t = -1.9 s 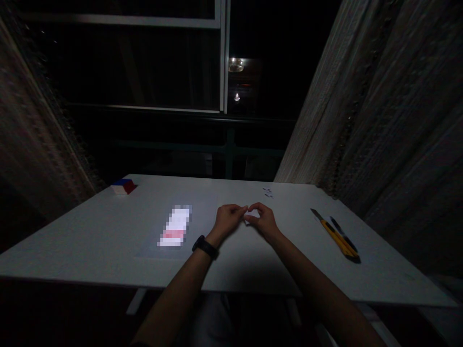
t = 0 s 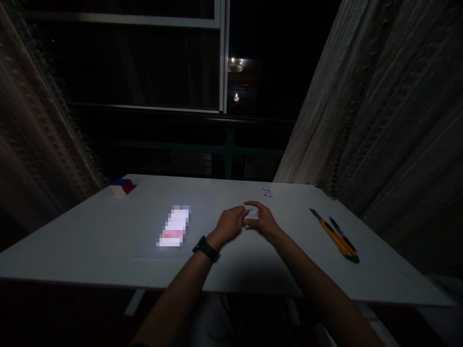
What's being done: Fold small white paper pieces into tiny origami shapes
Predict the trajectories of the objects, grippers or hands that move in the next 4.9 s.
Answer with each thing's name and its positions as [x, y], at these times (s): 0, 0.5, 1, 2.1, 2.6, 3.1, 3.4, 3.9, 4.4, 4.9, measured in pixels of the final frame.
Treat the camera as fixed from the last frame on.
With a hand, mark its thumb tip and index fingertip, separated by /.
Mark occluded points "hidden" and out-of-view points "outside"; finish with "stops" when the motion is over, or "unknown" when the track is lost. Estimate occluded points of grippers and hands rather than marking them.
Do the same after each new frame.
left hand: [247, 213]/[247, 219] [250, 213]/[247, 222] [249, 212]/[247, 222] [250, 215]/[247, 225] [253, 216]/[248, 226] [247, 211]/[245, 219] [244, 206]/[242, 216] [246, 207]/[241, 217] [244, 205]/[242, 215] [243, 205]/[242, 213]
right hand: [245, 223]/[245, 205] [248, 225]/[247, 206] [248, 224]/[246, 207] [250, 228]/[245, 207] [249, 229]/[244, 208] [253, 218]/[249, 206] [251, 209]/[252, 204] [250, 209]/[251, 203] [250, 206]/[249, 214] [248, 207]/[249, 215]

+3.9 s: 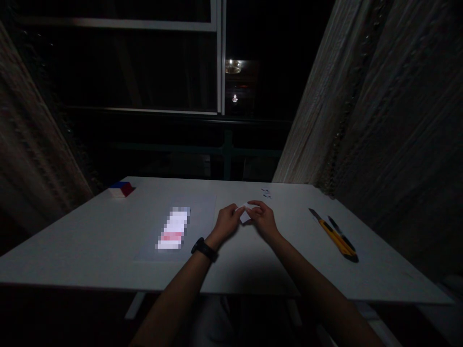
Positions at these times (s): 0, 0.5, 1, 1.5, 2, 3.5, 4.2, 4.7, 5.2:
left hand: [244, 208]/[240, 218] [242, 206]/[240, 216] [240, 206]/[240, 213] [240, 206]/[241, 211] [237, 203]/[238, 210] [233, 198]/[236, 205] [246, 215]/[240, 213] [246, 216]/[241, 210] [246, 212]/[242, 207]
right hand: [247, 210]/[249, 204] [247, 207]/[247, 215] [246, 207]/[247, 216] [247, 207]/[246, 215] [249, 206]/[246, 214] [248, 211]/[246, 208] [249, 214]/[251, 205] stops

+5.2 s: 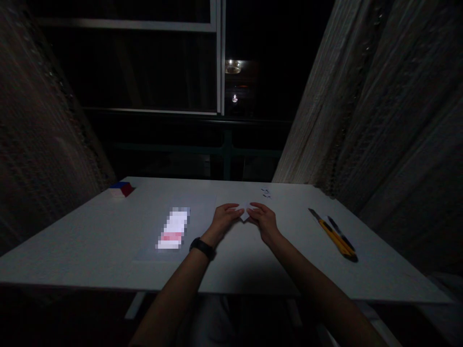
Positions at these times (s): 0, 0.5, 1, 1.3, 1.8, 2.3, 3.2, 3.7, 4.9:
left hand: [244, 211]/[240, 206] [235, 204]/[233, 203] [237, 209]/[236, 208] [237, 206]/[238, 208] [240, 208]/[240, 209] [238, 210]/[238, 210] [239, 210]/[238, 211] stops
right hand: [248, 210]/[251, 205] [245, 215]/[246, 205] [244, 214]/[242, 211] [246, 213]/[246, 210] [248, 209]/[249, 208] [248, 218]/[248, 205] [249, 221]/[246, 210] [250, 218]/[247, 211] [249, 223]/[247, 215]

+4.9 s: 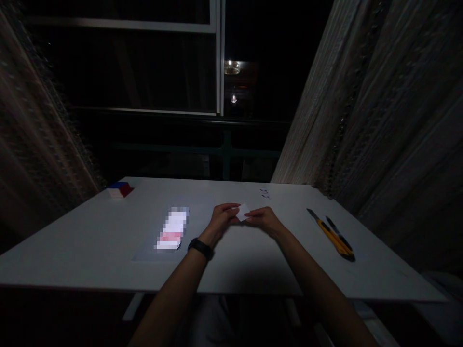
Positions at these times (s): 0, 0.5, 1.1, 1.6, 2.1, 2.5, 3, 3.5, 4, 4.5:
small folded white paper: [242, 212] [242, 212] [241, 211] [241, 212] [241, 210] [242, 205] [241, 203] [242, 204] stops
right hand: [247, 222]/[245, 215] [245, 224]/[243, 216] [245, 224]/[243, 216] [244, 223]/[242, 215] [245, 220]/[242, 215] [246, 215]/[244, 212] [245, 213]/[246, 209] [246, 213]/[247, 211] [246, 212]/[250, 206] [249, 209]/[253, 205]

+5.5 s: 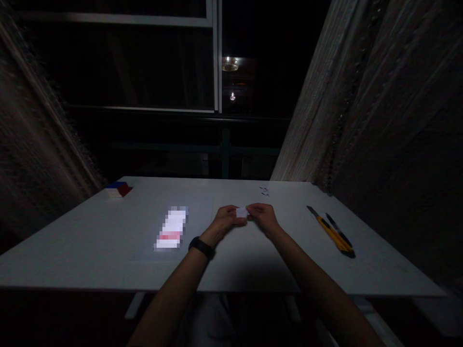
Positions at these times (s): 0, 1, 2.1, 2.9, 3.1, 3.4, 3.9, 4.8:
small folded white paper: [242, 212] [243, 215] [243, 219] [242, 218] [243, 220] [242, 220] [243, 222] [244, 228]
left hand: [247, 222]/[241, 211] [247, 217]/[242, 211] [249, 223]/[244, 212] [249, 222]/[243, 211] [248, 225]/[244, 212] [249, 226]/[245, 213] [243, 210]/[243, 214] [246, 215]/[242, 222]
right hand: [246, 209]/[247, 209] [249, 205]/[248, 212] [247, 209]/[249, 215] [244, 216]/[245, 209] [244, 216]/[246, 210] [245, 214]/[247, 210] [245, 213]/[248, 206] [243, 218]/[244, 209]

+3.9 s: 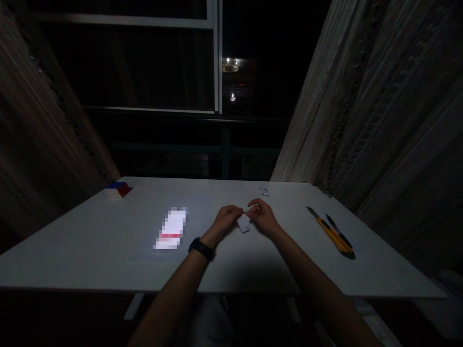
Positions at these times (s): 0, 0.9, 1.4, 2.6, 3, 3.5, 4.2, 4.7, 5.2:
small folded white paper: [244, 223] [245, 229] [244, 226] [240, 225] [240, 223] [241, 224] [242, 223] [240, 212] [244, 209]
left hand: [244, 211]/[243, 215] [247, 216]/[243, 223] [245, 213]/[242, 220] [244, 216]/[237, 222] [243, 214]/[236, 221] [243, 214]/[237, 221] [245, 216]/[237, 220] [237, 205]/[236, 214] [237, 207]/[240, 209]
right hand: [246, 214]/[249, 207] [244, 220]/[245, 210] [245, 224]/[245, 211] [241, 226]/[242, 211] [241, 225]/[242, 211] [242, 225]/[244, 213] [244, 224]/[244, 211] [245, 218]/[247, 200] [244, 215]/[242, 211]

